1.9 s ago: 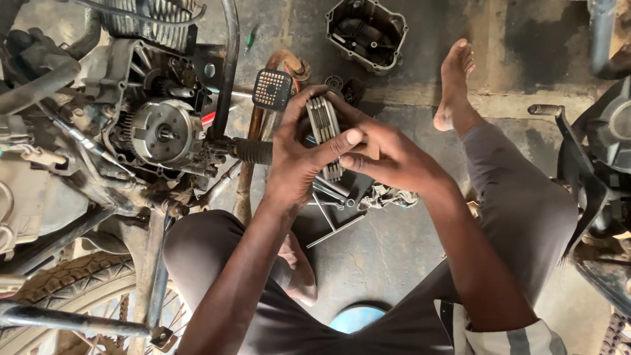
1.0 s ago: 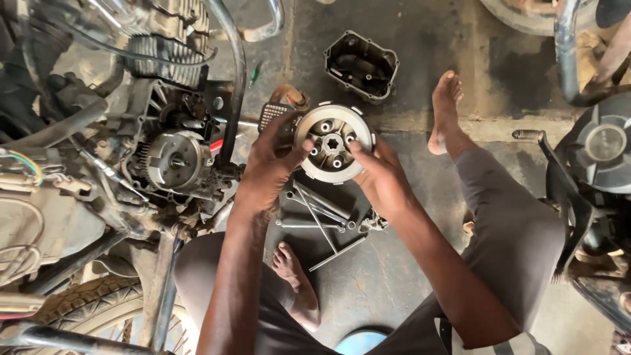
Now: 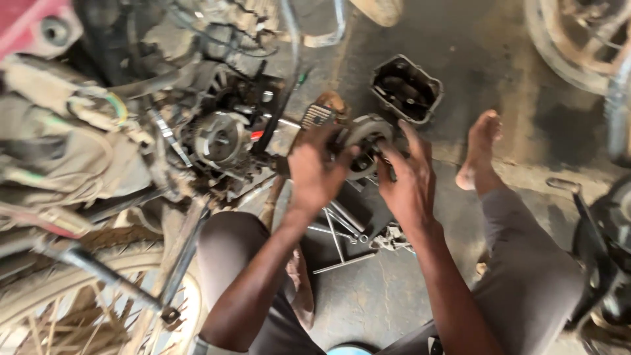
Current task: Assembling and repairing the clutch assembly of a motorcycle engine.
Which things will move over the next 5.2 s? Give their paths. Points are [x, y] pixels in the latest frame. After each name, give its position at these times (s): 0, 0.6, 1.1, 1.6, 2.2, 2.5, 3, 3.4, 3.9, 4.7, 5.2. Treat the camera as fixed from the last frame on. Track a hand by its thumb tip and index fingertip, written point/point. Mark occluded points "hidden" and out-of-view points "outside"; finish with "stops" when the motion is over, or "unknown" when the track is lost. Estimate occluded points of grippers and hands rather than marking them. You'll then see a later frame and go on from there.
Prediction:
round clutch hub with stacked plates: [367, 146] [289, 155] [272, 167] [256, 161] [243, 158] [247, 160] [246, 150] stops
left hand: [355, 149]/[341, 127] [278, 155]/[253, 136] [261, 192]/[230, 156] [263, 196]/[263, 180] [247, 182]/[249, 169] [241, 174]/[234, 163] [236, 171]/[235, 160] [242, 168]/[236, 158] [242, 172]/[239, 163] [236, 173]/[242, 153] [240, 176]/[242, 150]
right hand: [383, 163]/[380, 142] [304, 165]/[299, 150] [288, 177]/[287, 151] [270, 181]/[278, 160] [251, 179]/[255, 172] [260, 169]/[261, 160] [265, 168]/[261, 146] [265, 168]/[263, 144] [271, 168]/[261, 145] [269, 171]/[264, 143] [271, 170]/[264, 137]

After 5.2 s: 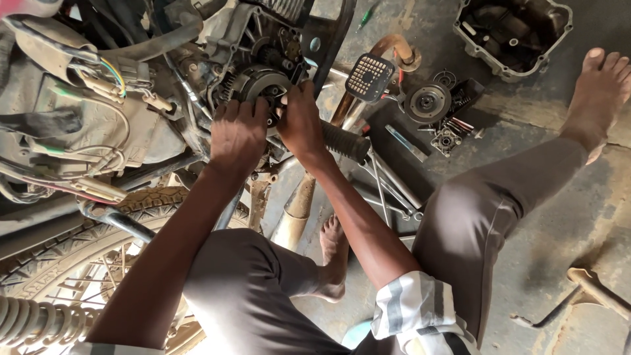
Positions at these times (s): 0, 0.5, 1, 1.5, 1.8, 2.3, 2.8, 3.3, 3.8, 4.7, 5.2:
left hand: [257, 128]/[258, 99] [260, 123]/[253, 119] [256, 123]/[255, 106] [257, 108]/[259, 90] [261, 99]/[244, 80] [264, 101]/[249, 78] [263, 97]/[252, 78] [265, 89]/[263, 85] [270, 81]/[258, 71] [266, 85]/[270, 38] [268, 86]/[260, 55]
right hand: [294, 120]/[287, 83] [297, 119]/[286, 91] [292, 118]/[289, 92] [283, 117]/[283, 111] [283, 115]/[286, 111] [281, 116]/[285, 114] [282, 115]/[287, 115] [278, 118]/[287, 120] [279, 114]/[275, 123] [276, 115]/[278, 129] [277, 114]/[285, 119]

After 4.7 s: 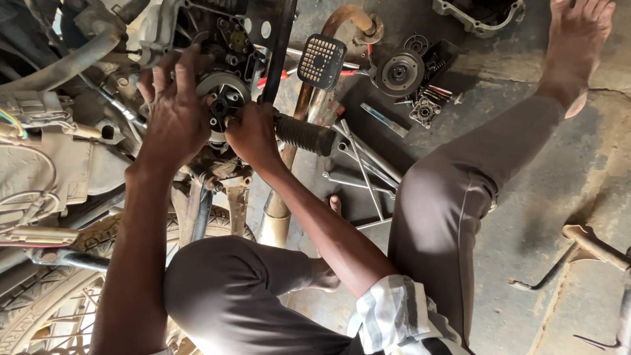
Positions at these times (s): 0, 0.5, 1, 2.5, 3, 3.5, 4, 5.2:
left hand: [203, 95]/[191, 43] [207, 95]/[184, 66] [207, 99]/[190, 61] [204, 103]/[158, 93] [206, 112]/[189, 93] [202, 96]/[200, 89] [198, 95]/[197, 80] [201, 104]/[189, 88]
right hand: [229, 122]/[235, 136] [231, 121]/[240, 124] [235, 122]/[242, 122] [240, 122]/[244, 105] [243, 126]/[245, 110] [241, 128]/[245, 113] [233, 123]/[242, 117] [236, 122]/[244, 117]

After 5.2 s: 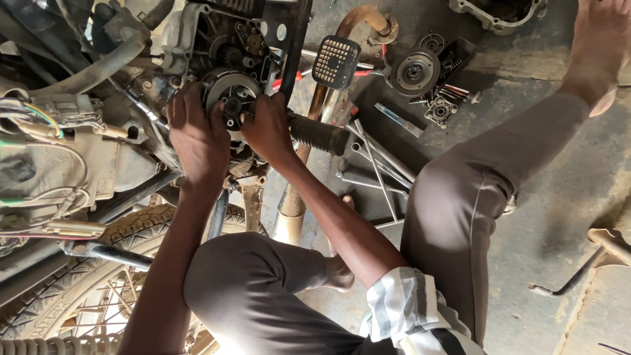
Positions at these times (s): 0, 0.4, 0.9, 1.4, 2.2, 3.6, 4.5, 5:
round clutch hub with stacked plates: [232, 100] [235, 98] [236, 95] [233, 97] [230, 99] [225, 131] [211, 138] [236, 115]
left hand: [212, 101]/[199, 85] [213, 101]/[209, 86] [215, 93]/[213, 79] [215, 95]/[195, 72] [193, 108]/[185, 79] [201, 228]/[198, 224] [212, 171]/[209, 176] [213, 157]/[217, 162]
right hand: [246, 119]/[254, 114] [247, 117]/[256, 113] [247, 118]/[254, 117] [244, 117]/[254, 117] [241, 118]/[253, 118] [231, 159]/[233, 101] [219, 145]/[211, 101] [218, 138]/[247, 84]

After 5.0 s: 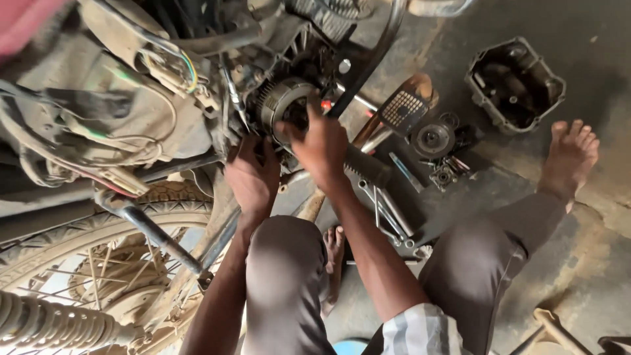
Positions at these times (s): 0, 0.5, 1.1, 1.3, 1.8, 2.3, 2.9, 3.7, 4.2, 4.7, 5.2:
round clutch hub with stacked plates: [297, 111] [290, 108] [298, 103] [289, 100] [295, 108] stops
left hand: [267, 138]/[266, 144] [253, 140]/[249, 144] [254, 130]/[257, 138] [252, 134]/[254, 139] [248, 146]/[254, 143] [255, 139]/[262, 139] [251, 143]/[254, 141] [256, 138]/[263, 146] [268, 130]/[272, 142] [280, 120]/[284, 135] [273, 143]/[276, 154]
right hand: [273, 124]/[314, 91] [288, 137]/[314, 94] [281, 115]/[304, 135] [272, 113]/[293, 124] [515, 112]/[503, 101] [457, 195]/[465, 194] [453, 182]/[459, 175] [459, 170]/[468, 169] [449, 158]/[465, 146] [478, 152]/[486, 139] [449, 147]/[459, 131]

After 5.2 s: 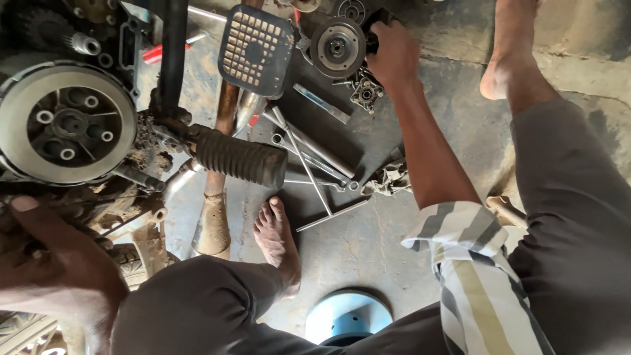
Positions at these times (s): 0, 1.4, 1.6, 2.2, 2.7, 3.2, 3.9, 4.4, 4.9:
small dark metal washer: hidden hidden hidden [394, 54] outside [27, 257] [47, 211] [48, 213] [39, 220]
left hand: [26, 288]/[73, 272] [47, 222]/[80, 215] [48, 218]/[81, 212] [44, 220]/[77, 216] [31, 240]/[56, 241] [18, 293]/[26, 288] [10, 299]/[31, 290] [17, 296]/[49, 290] [0, 309]/[34, 304]
right hand: [370, 55]/[374, 27] [383, 61]/[380, 42] [381, 60]/[381, 45] [384, 60]/[386, 46] [447, 14]/[460, 5] [46, 272]/[49, 256] [66, 217]/[47, 208] [66, 218]/[49, 211] [54, 229]/[36, 223]

